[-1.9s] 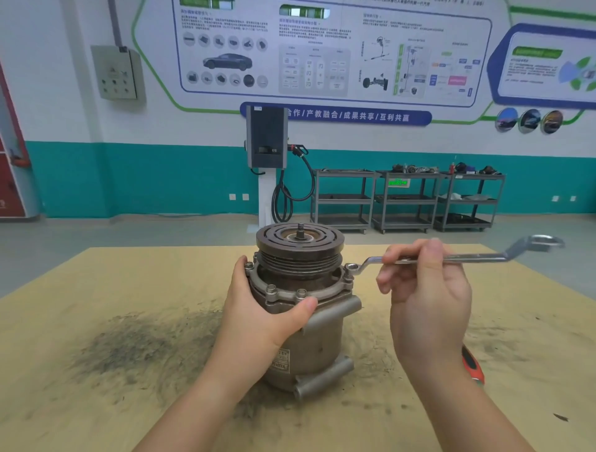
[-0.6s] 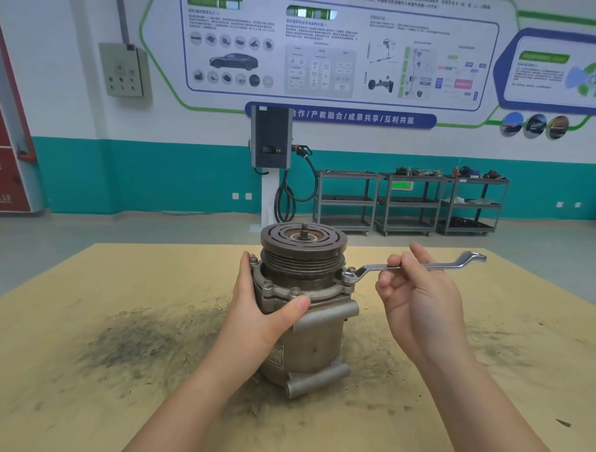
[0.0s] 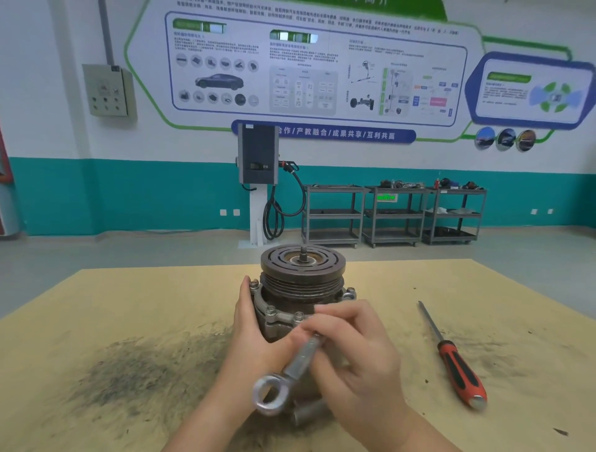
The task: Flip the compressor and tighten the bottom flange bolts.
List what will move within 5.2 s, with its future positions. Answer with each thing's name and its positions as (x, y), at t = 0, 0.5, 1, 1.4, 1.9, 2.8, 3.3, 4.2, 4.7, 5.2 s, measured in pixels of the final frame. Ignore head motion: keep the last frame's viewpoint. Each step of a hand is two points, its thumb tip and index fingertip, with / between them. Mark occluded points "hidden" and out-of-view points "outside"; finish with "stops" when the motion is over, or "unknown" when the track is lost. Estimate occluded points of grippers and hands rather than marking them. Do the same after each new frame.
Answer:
metal compressor with pulley: (302, 312) (304, 329) stops
silver offset ring wrench: (310, 347) (457, 294) (425, 282) (412, 337) (419, 286) (415, 280) (438, 320) (417, 288) (451, 292) (425, 287)
left hand: (321, 328)/(259, 263) (333, 361)/(246, 274) (328, 352)/(246, 264) (324, 348)/(243, 265) (326, 348)/(244, 265) (316, 349)/(251, 264) (313, 346)/(248, 264) stops
right hand: (303, 325)/(303, 318) (429, 271)/(418, 263) (418, 270)/(405, 270) (376, 304)/(355, 318) (412, 271)/(406, 285) (406, 264)/(400, 279) (406, 288)/(376, 306) (407, 275)/(400, 288) (425, 271)/(407, 281) (404, 272)/(393, 285)

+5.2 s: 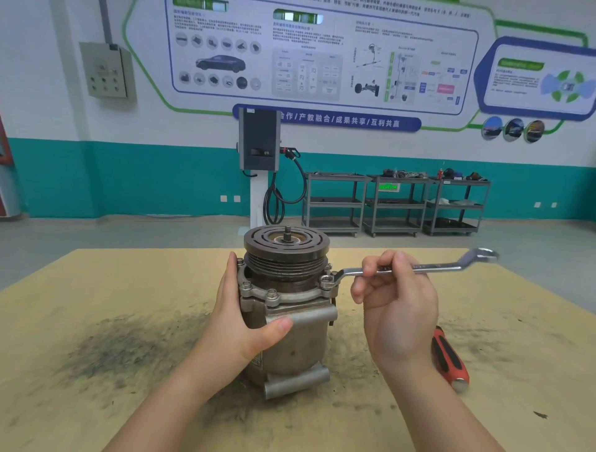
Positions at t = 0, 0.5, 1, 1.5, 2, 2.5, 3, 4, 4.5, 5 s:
silver offset ring wrench: (410, 268) (418, 295) (426, 276) (416, 286) (430, 275) (418, 295) (422, 275) (315, 330) (403, 269) (380, 266)
right hand: (391, 254)/(376, 266) (392, 270)/(368, 283) (404, 256)/(377, 270) (401, 264)/(381, 283) (402, 258)/(380, 273) (391, 265)/(365, 285) (406, 259)/(401, 262) (302, 308)/(302, 300) (402, 256)/(391, 266) (389, 250)/(376, 260)

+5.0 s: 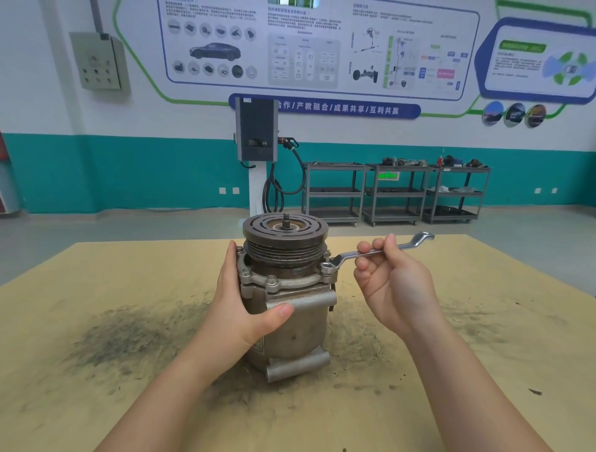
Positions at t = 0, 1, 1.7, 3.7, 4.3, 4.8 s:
metal compressor with pulley: (286, 297) (286, 297) (285, 296) (283, 280) (284, 295) (286, 296)
silver offset ring wrench: (379, 251) (409, 252) (331, 320) (267, 282) (385, 245) (411, 284)
left hand: (296, 309)/(236, 233) (299, 327)/(238, 233) (303, 313)/(253, 231) (296, 314)/(259, 236) (297, 315)/(250, 234) (293, 314)/(247, 239)
right hand: (387, 235)/(374, 245) (412, 239)/(387, 247) (309, 283)/(298, 287) (257, 270)/(258, 270) (372, 242)/(376, 222) (386, 277)/(395, 272)

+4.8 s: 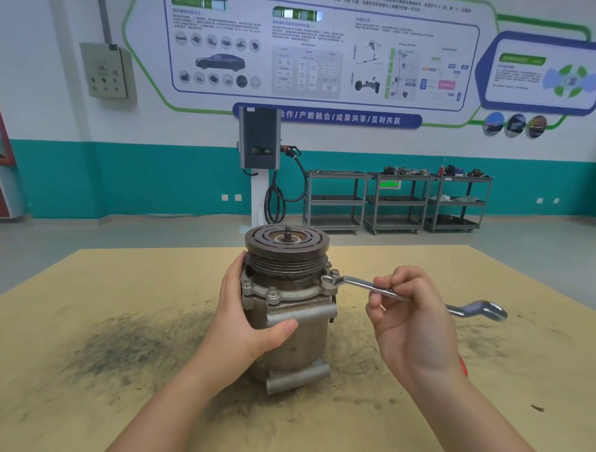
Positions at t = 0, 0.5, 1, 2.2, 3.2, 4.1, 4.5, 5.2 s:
metal compressor with pulley: (287, 308) (286, 296) (288, 308) (294, 310) stops
silver offset ring wrench: (412, 298) (247, 300) (423, 266) (409, 274) (433, 297) (409, 277) (418, 282) (450, 300)
left hand: (294, 326)/(249, 251) (296, 314)/(258, 249) (297, 325)/(252, 247) (345, 326)/(236, 261) (282, 306)/(260, 261) (287, 307)/(262, 244) (295, 315)/(252, 247) (324, 310)/(243, 253)
right hand: (387, 290)/(396, 286) (257, 302)/(249, 290) (411, 254)/(404, 250) (414, 260)/(405, 268) (429, 276)/(412, 281) (409, 260)/(398, 273) (413, 260)/(395, 271) (429, 270)/(405, 278)

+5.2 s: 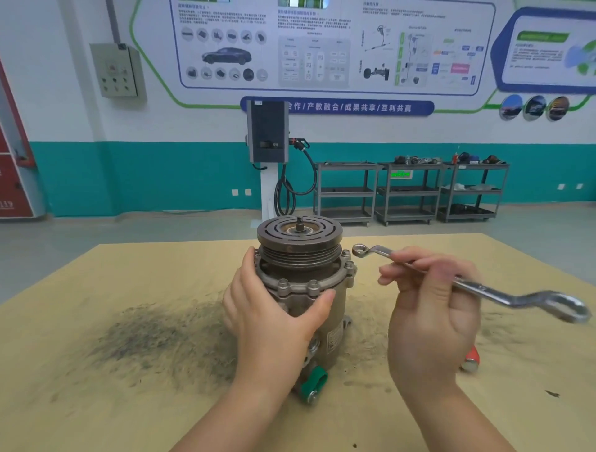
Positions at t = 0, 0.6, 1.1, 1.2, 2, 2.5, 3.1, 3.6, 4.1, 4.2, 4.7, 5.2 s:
silver offset ring wrench: (458, 282) (412, 270) (356, 343) (435, 306) (390, 257) (411, 261) (445, 269) (426, 262) (413, 323) (341, 321) (447, 269) (399, 253)
left hand: (333, 296)/(253, 243) (340, 310)/(244, 250) (315, 303)/(237, 255) (315, 292)/(234, 252) (345, 312)/(243, 254) (342, 309)/(246, 256) (345, 302)/(249, 263) (320, 287)/(247, 230) (317, 297)/(272, 230) (328, 300)/(271, 233) (320, 292)/(254, 229) (307, 293)/(249, 226)
right hand: (437, 254)/(413, 262) (404, 255)/(391, 272) (321, 306)/(312, 304) (402, 272)/(373, 280) (387, 244)/(384, 249) (408, 243)/(390, 257) (442, 249)/(421, 260) (421, 244)/(411, 261) (384, 281)/(356, 296) (326, 292)/(316, 294) (428, 257)/(415, 262) (395, 247)/(395, 249)

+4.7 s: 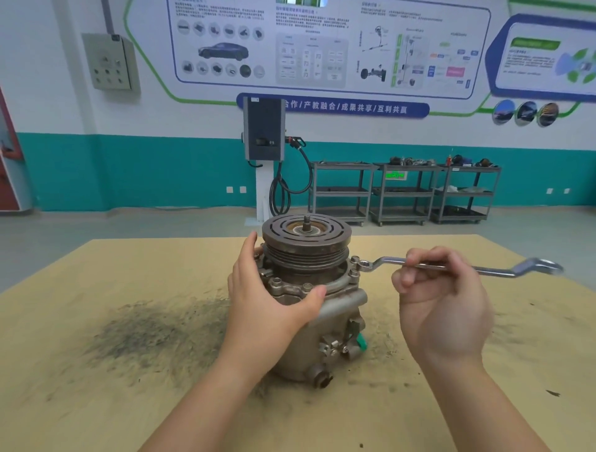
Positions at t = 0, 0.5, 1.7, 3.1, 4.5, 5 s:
silver offset ring wrench: (456, 268) (407, 252) (425, 258) (425, 259) (414, 267) (436, 273)
left hand: (328, 291)/(260, 226) (316, 291)/(255, 222) (320, 298)/(243, 218) (292, 279)/(267, 231) (301, 307)/(287, 240) (303, 305)/(288, 242)
right hand: (436, 256)/(425, 261) (402, 246)/(403, 248) (412, 251)/(410, 247) (410, 246)/(404, 251) (397, 251)/(389, 256) (406, 250)/(393, 261)

